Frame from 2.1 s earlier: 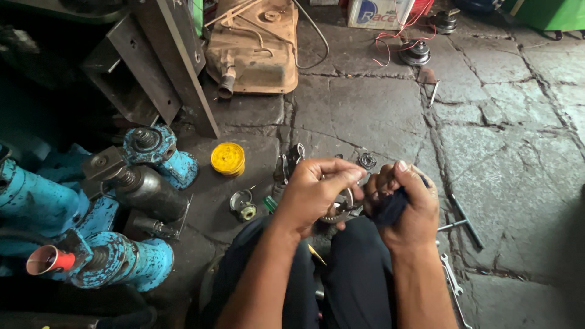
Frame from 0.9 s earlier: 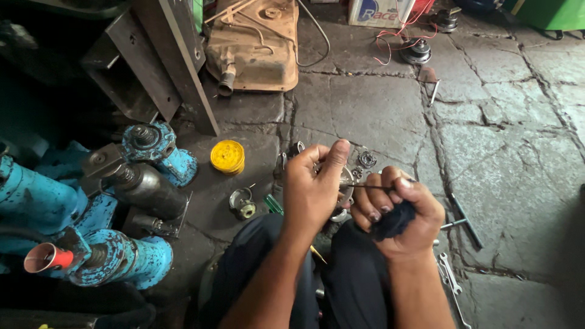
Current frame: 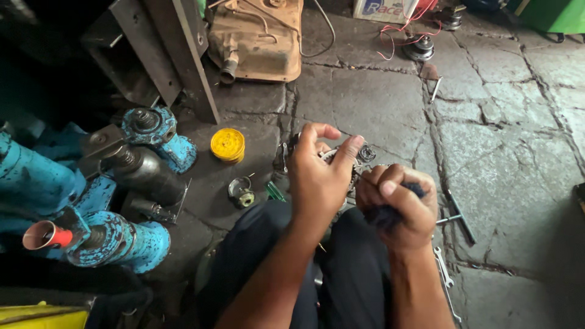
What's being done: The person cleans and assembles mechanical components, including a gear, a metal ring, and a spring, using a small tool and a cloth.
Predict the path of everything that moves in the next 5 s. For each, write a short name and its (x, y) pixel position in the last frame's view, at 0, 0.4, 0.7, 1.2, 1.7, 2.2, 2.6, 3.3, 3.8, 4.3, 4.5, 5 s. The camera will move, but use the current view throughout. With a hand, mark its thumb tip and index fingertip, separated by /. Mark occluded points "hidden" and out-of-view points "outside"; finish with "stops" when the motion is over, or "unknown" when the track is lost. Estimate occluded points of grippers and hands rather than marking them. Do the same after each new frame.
dark blue cloth: (390, 210) (392, 214) (402, 216) (399, 194) (402, 217) (395, 191) (392, 216) (387, 213) (400, 218) (405, 208) (403, 194) (405, 216)
thin screwdriver: (367, 181) (363, 186) (373, 180) (370, 178) (371, 183) (367, 179) (365, 176) (354, 191) (365, 178) (371, 182) stops
left hand: (361, 139)/(335, 137) (358, 138)/(335, 136) (357, 136)/(337, 134) (351, 138)/(341, 136) (350, 136)/(327, 121) (351, 136)/(327, 121) (352, 131)/(324, 118) (348, 130)/(317, 115) (339, 130)/(321, 122) (353, 132)/(329, 127) (347, 131)/(323, 126) (350, 132)/(325, 123)
right hand: (388, 188)/(391, 202) (377, 203)/(378, 215) (426, 185)/(417, 206) (384, 175)/(386, 189) (419, 188)/(416, 206) (374, 176)/(379, 188) (415, 181)/(404, 203) (359, 204)/(361, 213) (429, 189)/(412, 207) (424, 182)/(415, 198) (380, 178)/(384, 188) (440, 182)/(422, 203)

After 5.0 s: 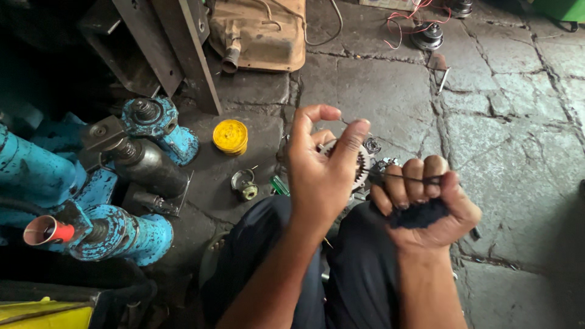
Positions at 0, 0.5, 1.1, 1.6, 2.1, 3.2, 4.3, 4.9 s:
toothed metal ring gear: (346, 164) (336, 165) (345, 166) (341, 195) (336, 185) (338, 169) (338, 170) (348, 176)
dark blue cloth: (418, 214) (404, 190) (426, 207) (425, 212) (419, 211) (424, 192) (426, 219) (434, 212)
thin screwdriver: (380, 176) (370, 173) (387, 174) (383, 196) (382, 189) (383, 178) (373, 188) (380, 187)
left hand: (363, 124)/(336, 114) (351, 125)/(324, 117) (360, 126)/(330, 112) (364, 159)/(361, 170) (358, 142)/(334, 178) (357, 129)/(343, 159) (354, 129)/(334, 156) (360, 128)/(357, 154)
right hand: (457, 179)/(436, 200) (377, 175)/(382, 181) (454, 177)/(434, 193) (436, 185)/(428, 205) (432, 181)/(425, 192) (397, 183)/(401, 193) (391, 232)/(401, 231) (434, 211)/(430, 223)

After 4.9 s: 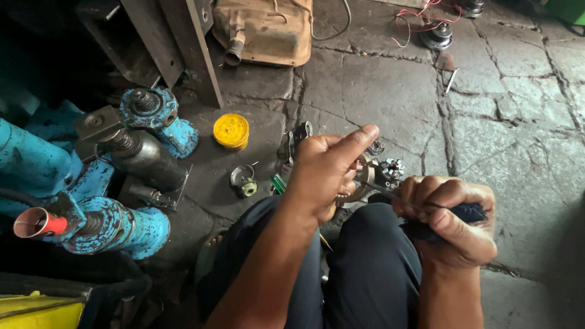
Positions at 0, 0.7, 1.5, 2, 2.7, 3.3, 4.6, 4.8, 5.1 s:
dark blue cloth: (443, 221) (443, 219) (431, 215) (431, 220) (413, 202) (427, 224) (409, 213) (413, 221) (406, 192)
thin screwdriver: (387, 192) (396, 189) (391, 188) (388, 188) (383, 185) (389, 189) (386, 191) (389, 191) (379, 183)
left hand: (369, 129)/(363, 156) (372, 130)/(353, 156) (363, 127)/(346, 156) (371, 134)/(359, 161) (371, 133)/(357, 163) (377, 134)/(360, 170) (363, 133)/(340, 161) stops
right hand: (444, 221)/(437, 232) (454, 208)/(442, 218) (428, 206)/(420, 209) (441, 197)/(427, 209) (406, 180)/(401, 185) (441, 197)/(426, 197) (396, 193)/(392, 199) (421, 200)/(410, 206) (387, 184)/(389, 186)

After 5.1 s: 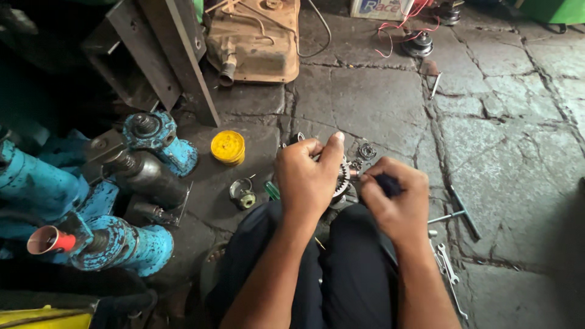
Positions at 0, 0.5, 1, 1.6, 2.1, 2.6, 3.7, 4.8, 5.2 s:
toothed metal ring gear: (331, 175) (334, 173) (332, 174) (347, 179) (358, 178) (348, 180) (341, 176) (332, 171) (338, 176)
dark blue cloth: (386, 186) (383, 204) (381, 183) (400, 207) (408, 208) (404, 205) (405, 187) (392, 200) (392, 205)
thin screwdriver: (360, 179) (356, 182) (356, 178) (373, 184) (382, 184) (374, 187) (374, 181) (360, 183) (367, 184)
left hand: (339, 135)/(324, 161) (337, 133)/(325, 162) (336, 133)/(325, 159) (355, 136)/(340, 163) (364, 137)/(354, 168) (354, 137)/(348, 166) (347, 134)/(338, 162) (337, 128)/(326, 154) (344, 133)/(339, 160)
right hand: (367, 180)/(370, 181) (388, 181)/(381, 193) (359, 176)/(365, 180) (406, 187)/(401, 201) (431, 184)/(416, 198) (404, 184)/(402, 194) (389, 178)/(385, 182) (365, 197)/(367, 198) (391, 189)/(385, 197)

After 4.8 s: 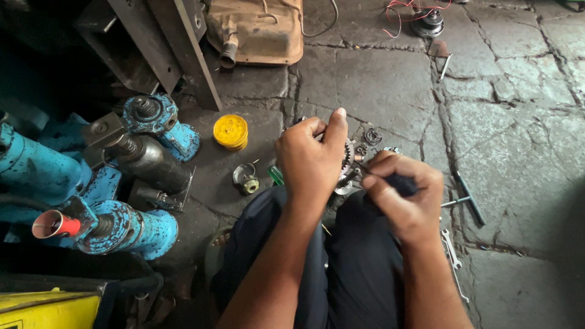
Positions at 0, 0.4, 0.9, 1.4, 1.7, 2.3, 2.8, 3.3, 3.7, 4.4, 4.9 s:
dark blue cloth: (399, 186) (399, 191) (396, 185) (403, 198) (403, 191) (398, 181) (401, 179) (400, 174) (405, 177) (420, 190) (417, 195)
thin screwdriver: (365, 168) (373, 169) (367, 169) (373, 171) (374, 170) (368, 168) (368, 167) (367, 166) (367, 167) (388, 173) (382, 169)
left hand: (342, 110)/(329, 138) (349, 116)/(343, 145) (347, 116)/(343, 144) (356, 114)/(347, 150) (350, 112)/(339, 143) (340, 112)/(330, 142) (341, 113)/(328, 143) (341, 113)/(330, 142) (338, 111)/(326, 140) (349, 117)/(341, 149) (345, 115)/(335, 145)
right hand: (370, 183)/(372, 184) (399, 174)/(391, 183) (377, 173)/(377, 179) (414, 175)/(404, 188) (396, 173)/(395, 182) (373, 171)/(377, 175) (381, 170)/(377, 165) (384, 166)/(375, 160) (388, 166)/(382, 165) (434, 158)/(423, 171) (461, 161)/(435, 182)

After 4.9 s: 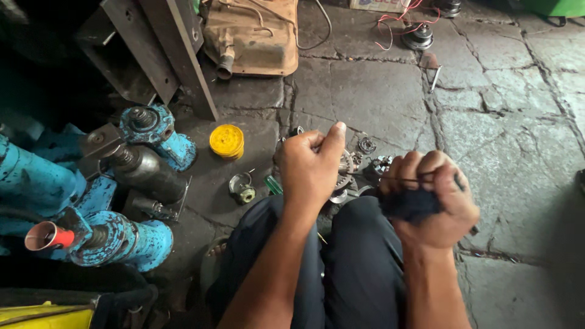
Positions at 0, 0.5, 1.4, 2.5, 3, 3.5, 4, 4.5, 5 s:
toothed metal ring gear: (334, 168) (336, 171) (337, 171) (317, 161) (315, 163) (320, 171) (313, 195) (305, 190) (315, 215)
dark blue cloth: (411, 203) (413, 196) (417, 201) (372, 220) (396, 214) (410, 209) (442, 266) outside (472, 292)
thin screwdriver: (378, 178) (381, 182) (383, 182) (346, 183) (358, 187) (367, 192) (379, 238) hidden hidden
left hand: (342, 126)/(332, 155) (343, 128)/(333, 158) (344, 129)/(335, 158) (324, 120)/(313, 147) (316, 122)/(312, 151) (329, 131)/(318, 169) (322, 154)/(307, 187) (311, 151)/(298, 185) (330, 179)/(318, 204)
right hand: (452, 170)/(428, 191) (423, 164)/(412, 186) (449, 169)/(430, 189) (337, 206)/(349, 208) (389, 191)/(384, 202) (423, 177)/(409, 187) (450, 239)/(447, 213) outside/(436, 280) unknown

